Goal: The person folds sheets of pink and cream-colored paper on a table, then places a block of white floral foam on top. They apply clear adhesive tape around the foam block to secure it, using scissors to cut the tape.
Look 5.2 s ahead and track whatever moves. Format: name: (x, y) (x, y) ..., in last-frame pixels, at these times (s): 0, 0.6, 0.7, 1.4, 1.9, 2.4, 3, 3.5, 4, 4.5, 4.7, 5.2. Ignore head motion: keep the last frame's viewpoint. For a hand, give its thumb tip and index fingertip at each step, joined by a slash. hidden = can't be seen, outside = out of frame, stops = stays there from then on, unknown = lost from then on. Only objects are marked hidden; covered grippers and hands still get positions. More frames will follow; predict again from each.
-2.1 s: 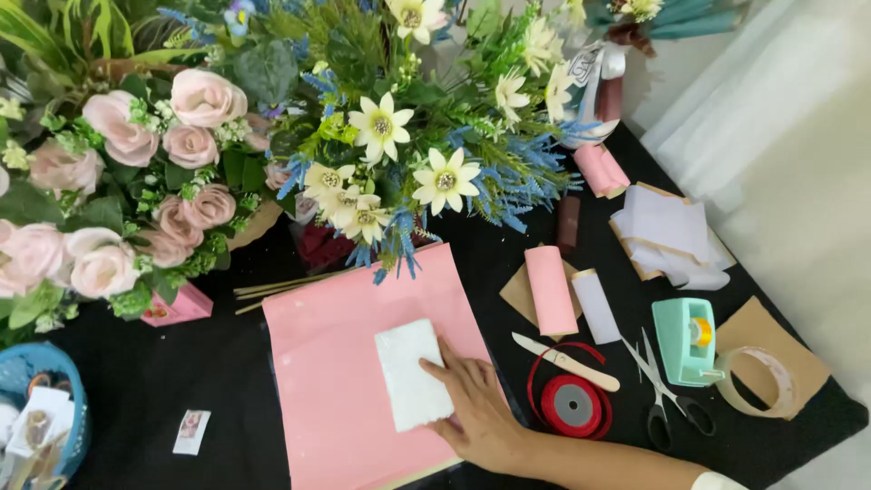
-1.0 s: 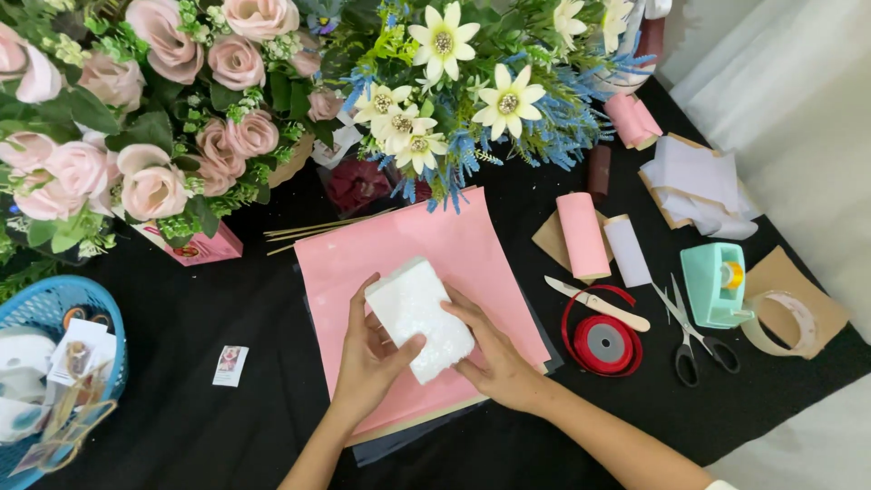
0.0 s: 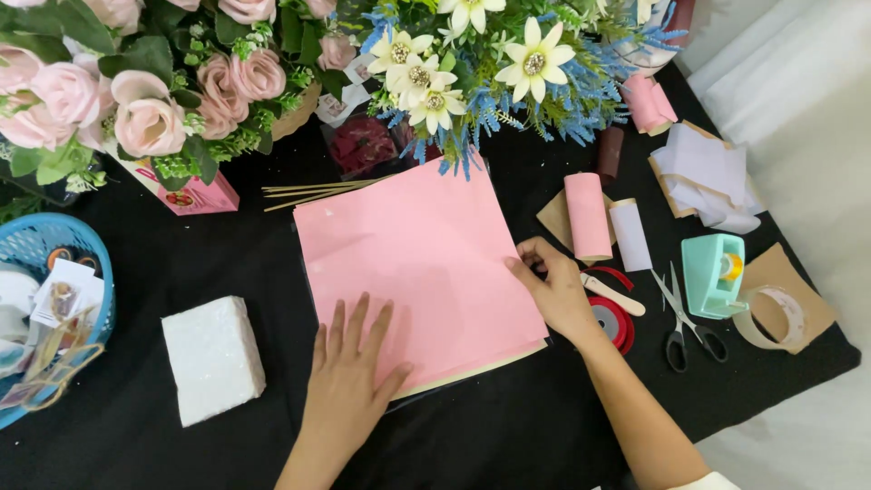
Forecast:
pink and cream paper sheet: (419, 279) (450, 270) (532, 244) (460, 372) (443, 384) (441, 358) (440, 397) (331, 456) (328, 458) (340, 449) stops
pink and cream paper sheet: hidden hidden (411, 236) (411, 236) (411, 236) (411, 236) (406, 241) (428, 267) (421, 272) (411, 282) (409, 282) (396, 292)
stack of pink and cream paper: (470, 370) (470, 370) (470, 370) hidden hidden hidden hidden (500, 358) (400, 182) (392, 189) (392, 189) (396, 240)
clear cellophane sheet: hidden hidden hidden hidden hidden hidden hidden (312, 259) (404, 235) (495, 212) (495, 212) (425, 229)
left hand: (408, 365)/(385, 306) (423, 359)/(381, 283) (435, 363)/(397, 276) (360, 434)/(310, 389) (333, 426)/(376, 402) (354, 455)/(366, 412) (425, 400)/(433, 346) outside/(335, 436) (339, 454)/(335, 407) (364, 374)/(338, 309) stops
right hand: (511, 259)/(516, 267) (560, 253)/(559, 213) (650, 247)/(651, 200) (467, 469)/(435, 451) (534, 487)/(521, 430) (538, 420)/(526, 417) (488, 270)/(505, 240) (507, 235)/(519, 217) (496, 253)/(506, 234) (475, 277)/(499, 247) (479, 277)/(493, 252) (477, 296)/(460, 273)

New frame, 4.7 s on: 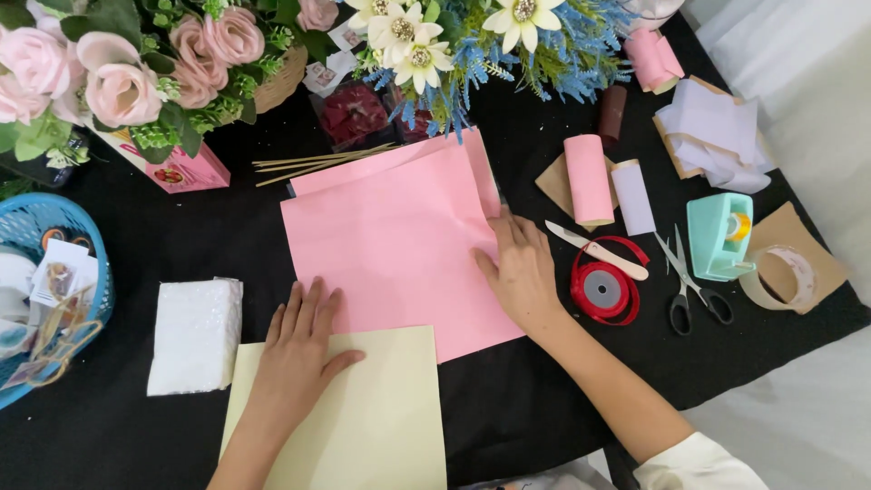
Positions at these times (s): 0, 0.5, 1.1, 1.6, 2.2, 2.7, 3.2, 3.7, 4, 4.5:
pink and cream paper sheet: (340, 425) (342, 422) (346, 422) (346, 422) (346, 422) (346, 422) (346, 422) (346, 422) (346, 422) (372, 371)
pink and cream paper sheet: (404, 259) (389, 269) (384, 274) (379, 274) (380, 268) (380, 266) (381, 266) (384, 264) (394, 238) (394, 238)
stack of pink and cream paper: (381, 163) (389, 216) (420, 200) (410, 198) (460, 221) (468, 212) (467, 212) (469, 213) (356, 178) (356, 178)
clear cellophane sheet: (490, 184) (418, 202) (484, 241) (482, 231) (481, 202) stops
left hand: (362, 354)/(334, 292) (365, 354)/(336, 289) (453, 240)/(411, 216) (431, 250)/(409, 216) (430, 232)/(391, 202) (429, 230)/(384, 191) (433, 232)/(394, 190) (441, 222)/(449, 213) (391, 331)/(397, 275) (352, 297)/(355, 265)
right hand: (477, 252)/(490, 226) (473, 271)/(455, 248) (454, 261)/(463, 230) (475, 243)/(470, 227) (484, 253)/(480, 234) (491, 238)/(486, 214) (489, 241)/(487, 217) (479, 246)/(489, 215) (515, 246)/(543, 196) (443, 346)/(454, 255)

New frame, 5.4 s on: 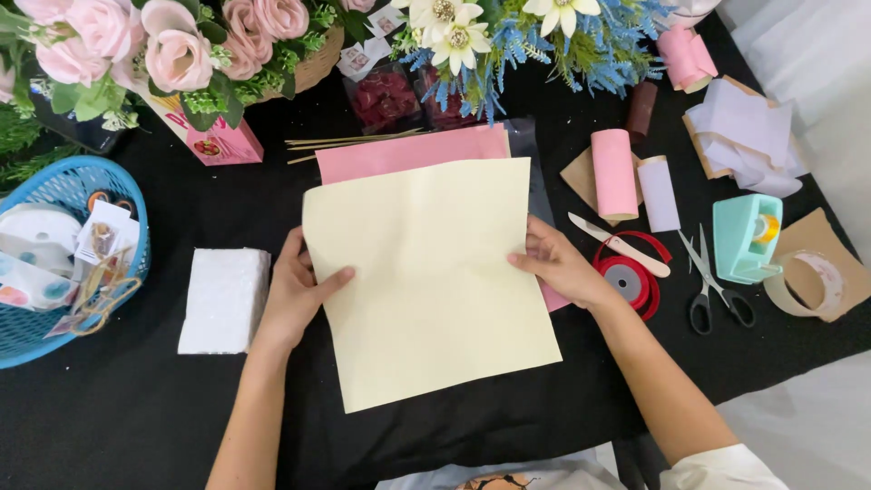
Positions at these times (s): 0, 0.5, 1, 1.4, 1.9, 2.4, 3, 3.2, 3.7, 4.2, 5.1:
pink and cream paper sheet: (429, 276) (444, 304) (436, 310) (441, 322) (447, 302) (438, 268) (443, 300) (437, 300) (436, 284) (417, 279) (401, 310)
left hand: (352, 269)/(322, 221) (358, 282)/(362, 266) (331, 282)/(340, 284) (329, 269)/(351, 242) (261, 296)/(361, 241) (364, 284)/(368, 258) (411, 309)/(415, 286) (407, 309)/(405, 279) (407, 355)/(370, 309) (392, 383)/(332, 344) (371, 389)/(336, 354)
right hand: (504, 255)/(495, 221) (517, 256)/(514, 252) (522, 251)/(520, 262) (521, 246)/(526, 264) (533, 247)/(535, 235) (513, 308)/(524, 226) (439, 386)/(424, 307) (478, 337)/(482, 269) (499, 386)/(486, 325) (506, 344)/(510, 296) (506, 394)/(456, 335)

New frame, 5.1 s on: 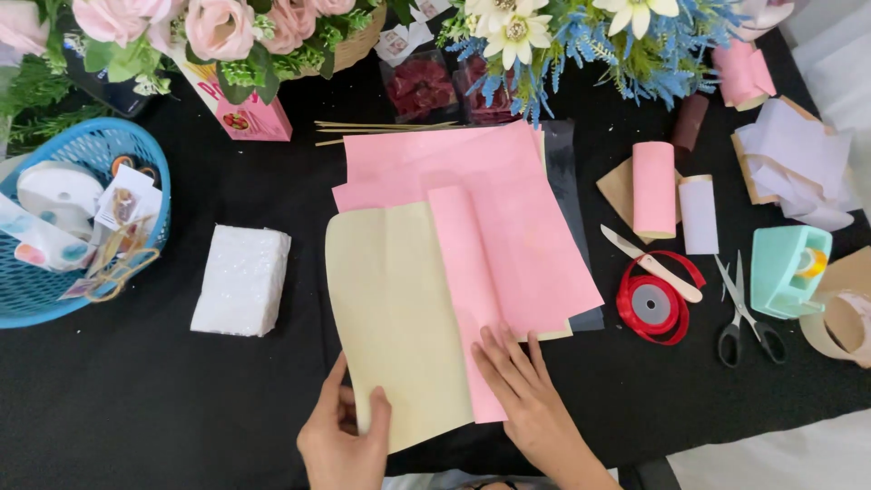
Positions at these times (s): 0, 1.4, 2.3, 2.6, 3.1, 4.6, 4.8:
pink and cream paper sheet: (419, 313) (438, 296) (478, 324) (487, 314) (401, 281) (438, 300) (438, 301)
left hand: (381, 392)/(348, 351) (469, 393)/(444, 332) unknown
right hand: (519, 411)/(474, 346) (458, 409)/(461, 347) (608, 349)/(554, 343) (592, 344)/(681, 291) (512, 365)/(516, 344) (471, 421)/(466, 368) (493, 408)/(478, 381)

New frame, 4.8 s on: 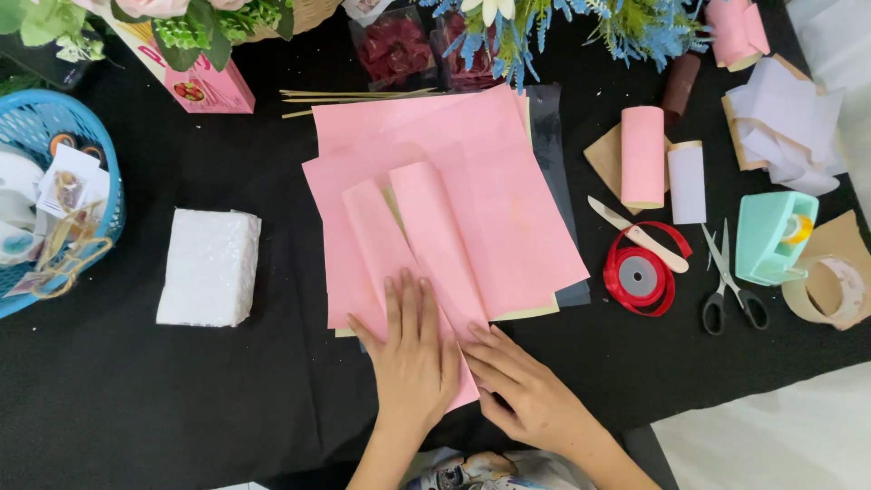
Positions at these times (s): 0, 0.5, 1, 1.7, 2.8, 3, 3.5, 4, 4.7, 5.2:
pink and cream paper sheet: (418, 279) (417, 283) (422, 288) (429, 289) (441, 282) (441, 282) (440, 282) stops
left hand: (448, 332)/(423, 279) (430, 309)/(399, 261) (433, 308)/(404, 259) (449, 373)/(422, 323) (470, 366)/(449, 310) (467, 367)/(446, 310) (456, 361)/(438, 310) (451, 381)/(457, 348) (452, 358)/(449, 306) (448, 359)/(445, 307)
right hand: (477, 385)/(461, 359) (481, 369)/(464, 342) (483, 378)/(462, 345) (473, 383)/(452, 347) (478, 310)/(456, 291) (469, 318)/(452, 296) (459, 331)/(449, 298) (458, 330)/(450, 295) (486, 327)/(479, 298) (818, 277)/(822, 278)

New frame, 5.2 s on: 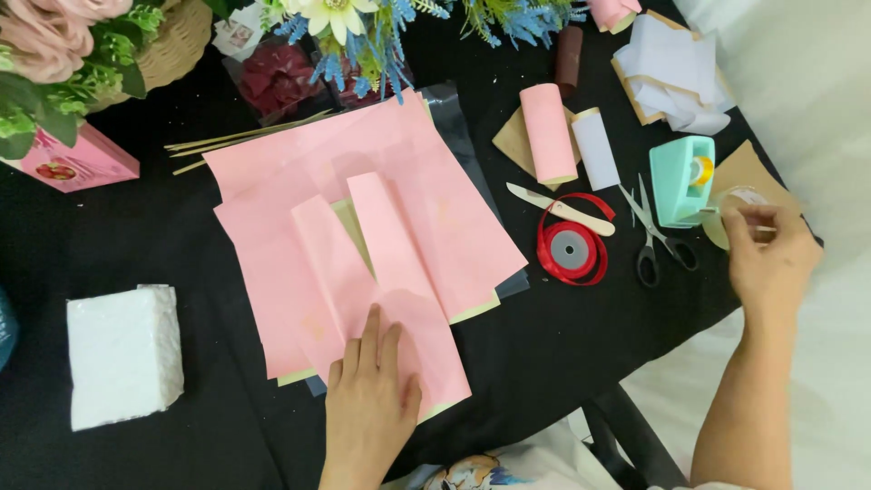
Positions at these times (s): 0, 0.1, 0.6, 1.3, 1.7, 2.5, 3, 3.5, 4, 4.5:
piece of clear tape: hidden hidden hidden (703, 222) (702, 229) (552, 322) (398, 310) (398, 307) (401, 308) (417, 303)
left hand: (411, 380)/(396, 329) (411, 381)/(395, 330) (412, 379)/(397, 332) (411, 379)/(396, 329) (411, 383)/(396, 332) (418, 380)/(372, 344) (419, 379)/(372, 328) (418, 380)/(377, 321) (419, 379)/(386, 319) (416, 382)/(388, 321)
right hand: (731, 214)/(737, 213) (733, 202)/(730, 209) (711, 194)/(704, 206) (718, 234)/(714, 239) (691, 227)/(685, 235) (554, 315)/(546, 313) (402, 309)/(421, 310) (403, 301)/(426, 306) (402, 303)/(425, 299) (437, 303)/(468, 282)

